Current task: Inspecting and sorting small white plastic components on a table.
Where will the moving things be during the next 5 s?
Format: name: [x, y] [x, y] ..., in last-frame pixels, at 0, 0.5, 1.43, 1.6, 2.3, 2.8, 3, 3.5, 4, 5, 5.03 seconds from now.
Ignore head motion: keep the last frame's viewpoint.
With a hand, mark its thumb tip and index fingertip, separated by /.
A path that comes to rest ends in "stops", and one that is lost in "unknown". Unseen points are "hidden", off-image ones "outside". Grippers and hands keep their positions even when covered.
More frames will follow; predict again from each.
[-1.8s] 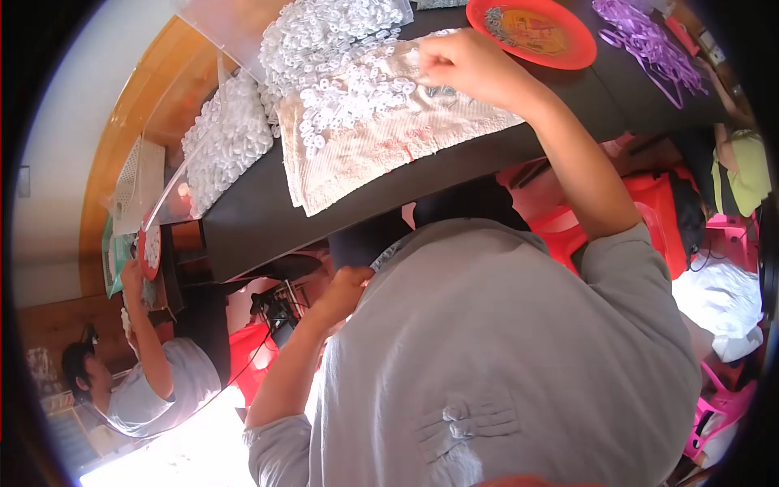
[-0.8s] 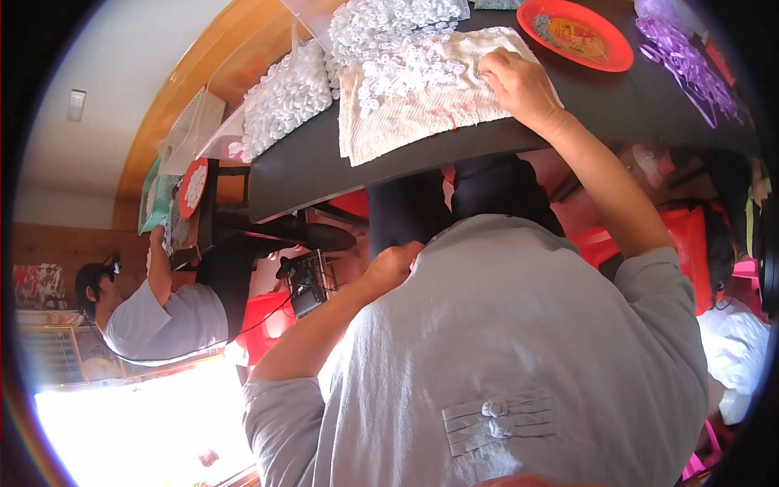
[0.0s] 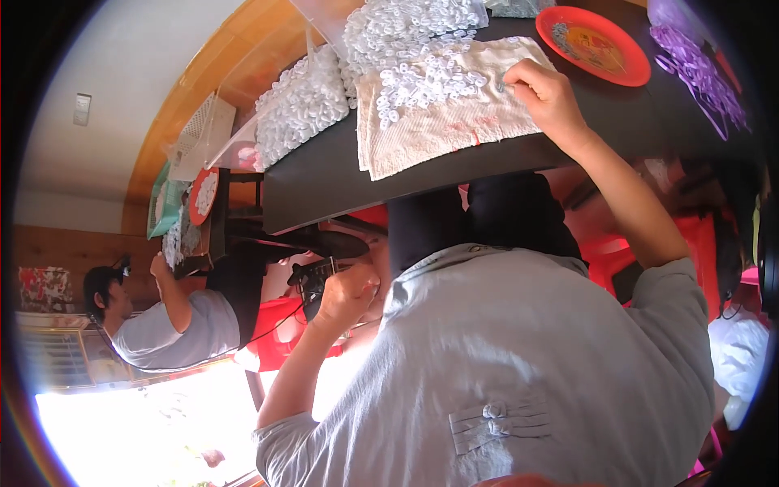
small white oval plastic piece: hidden hidden hidden hidden [422, 85] [435, 76] [435, 79] [430, 82] [425, 85] stops
small metal wire clip: hidden [424, 146] [423, 79] [429, 73] [428, 76] [434, 70] [434, 73] [429, 78] [433, 79] [433, 86] [433, 86]
left hand: [372, 283]/[373, 282] [411, 144]/[418, 154] [407, 96]/[409, 102] [419, 110]/[411, 105] [419, 84]/[425, 90] [431, 79]/[432, 79] [440, 87]/[429, 81] [440, 90]/[436, 88] [421, 87]/[425, 86] stops
right hand: [518, 83]/[512, 80] [434, 140]/[411, 119] [430, 84]/[430, 84] [437, 72]/[438, 74] [436, 77]/[434, 77] [440, 67]/[440, 67] [440, 69]/[439, 68] [436, 78]/[436, 78] [443, 76]/[440, 73] [446, 83]/[441, 79] [446, 83]/[441, 79]

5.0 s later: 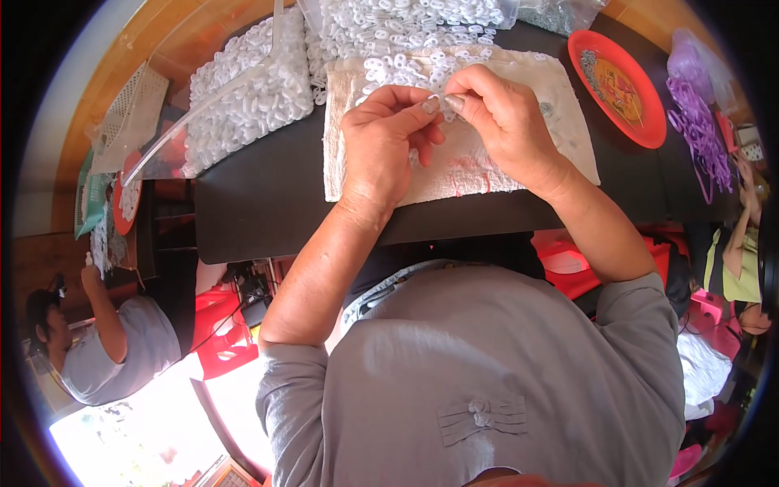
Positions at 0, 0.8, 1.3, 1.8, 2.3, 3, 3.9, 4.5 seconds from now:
small white oval plastic piece: [433, 100] [425, 99] [437, 106] [434, 109] [466, 76] hidden hidden [447, 61]
left hand: [430, 101]/[430, 100] [422, 100]/[422, 100] [432, 107]/[433, 106] [433, 108]/[432, 109] [488, 169]/[491, 166] [490, 181]/[500, 173] [471, 179]/[474, 178] [467, 176]/[468, 173]
right hand: [460, 99]/[457, 93] [457, 97]/[452, 91] [463, 102]/[458, 97] [456, 111]/[450, 109] [468, 74]/[466, 80] [377, 127]/[364, 129] [404, 89]/[405, 79] [452, 73]/[449, 73]

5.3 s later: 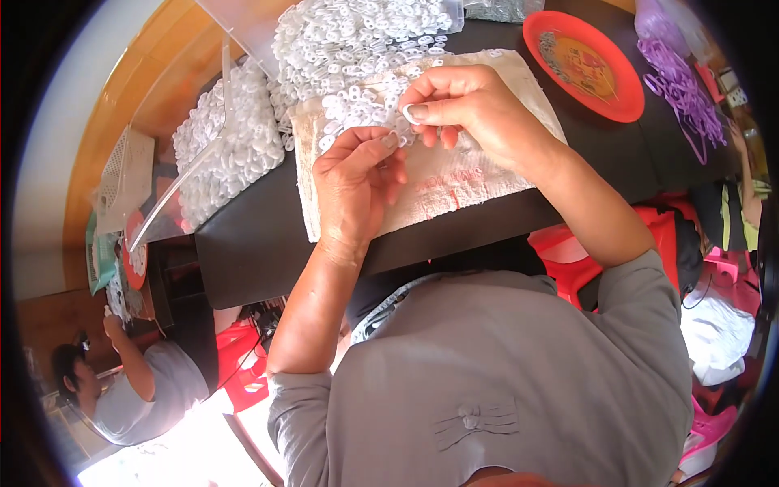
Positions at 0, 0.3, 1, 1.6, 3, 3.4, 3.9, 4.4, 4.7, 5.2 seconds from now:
small white oval plastic piece: [410, 113] [418, 127] [401, 132] [400, 125] [411, 117] [401, 120] [400, 126] [410, 112] stops
right hand: [418, 111]/[408, 113] [421, 121]/[407, 120] [413, 130]/[415, 127] [410, 121]/[409, 121] [414, 113]/[405, 108] [411, 118]/[406, 115] [410, 123]/[407, 119] [418, 108]/[402, 103] stops

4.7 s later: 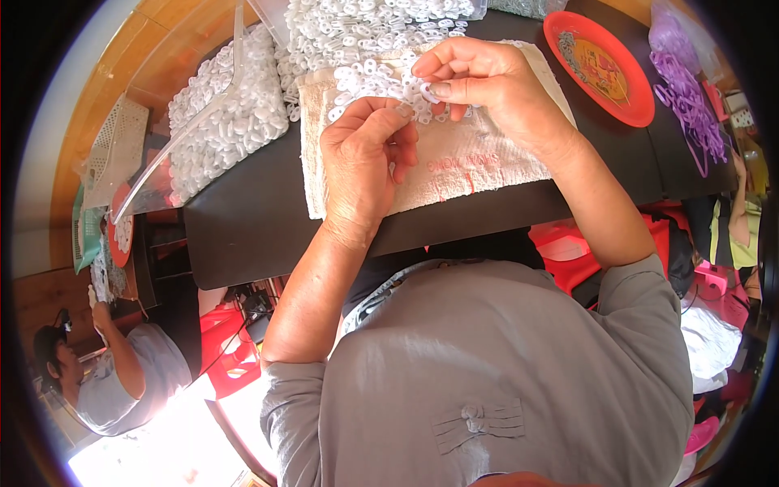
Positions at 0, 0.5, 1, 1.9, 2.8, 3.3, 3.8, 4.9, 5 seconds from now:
small white oval plastic piece: [430, 93] [426, 92] [421, 96] [416, 97] [410, 104] [408, 97] hidden [432, 112] [436, 113]
left hand: [401, 106]/[405, 115] [400, 108]/[404, 115] [403, 110]/[407, 117] [414, 109]/[410, 115] [407, 112]/[407, 120] [399, 103]/[404, 112] [328, 89]/[346, 96] [434, 130]/[429, 97] [438, 130]/[429, 101]
right hand: [441, 88]/[420, 77] [438, 89]/[424, 79] [434, 93]/[421, 86] [432, 91]/[426, 98] [419, 103]/[422, 113] [418, 94]/[423, 109] [428, 149]/[424, 140] [435, 105]/[459, 121] [441, 108]/[459, 124]

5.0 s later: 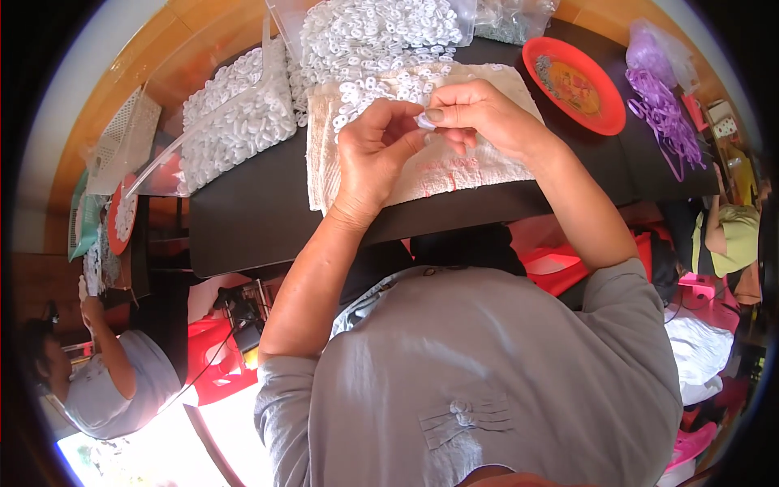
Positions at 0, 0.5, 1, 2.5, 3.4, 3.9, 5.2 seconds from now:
left hand: [426, 137]/[419, 112] [431, 147]/[419, 135] [169, 34]/[152, 44] [447, 108]/[447, 109] [428, 102]/[435, 113] [425, 103]/[434, 118] [437, 110]/[436, 105]
right hand: [429, 117]/[444, 132] [430, 128]/[437, 144] [490, 59]/[479, 81] [461, 97]/[464, 114] [452, 104]/[450, 114] [450, 104]/[449, 108] [455, 103]/[452, 106]

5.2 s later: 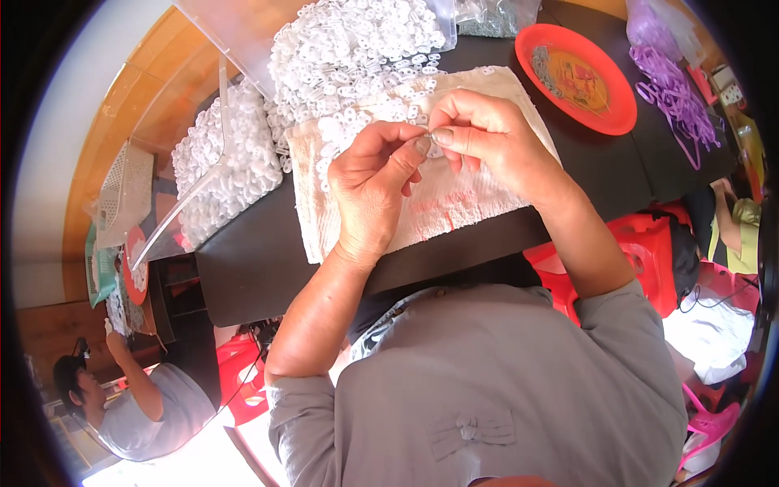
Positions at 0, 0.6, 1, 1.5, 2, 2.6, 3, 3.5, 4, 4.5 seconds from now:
small metal wire clip: [430, 134] [425, 137] [431, 126] [431, 136] [425, 143] [424, 141] [424, 140] [429, 133] [393, 205] [400, 193]
left hand: [421, 144]/[420, 137] [407, 139]/[422, 148] [404, 133]/[416, 143] [419, 141]/[423, 146] [403, 140]/[415, 151] [395, 130]/[406, 138] [412, 136]/[422, 139] [322, 133]/[333, 131] [331, 181]/[330, 173] [356, 167]/[354, 164]
right hand: [440, 134]/[438, 137] [438, 135]/[437, 132] [439, 123]/[437, 123] [439, 132]/[440, 138] [442, 139]/[442, 135] [459, 157]/[451, 156] [439, 137]/[436, 128] [437, 136]/[439, 134] [407, 196]/[408, 190] [414, 187]/[418, 181]

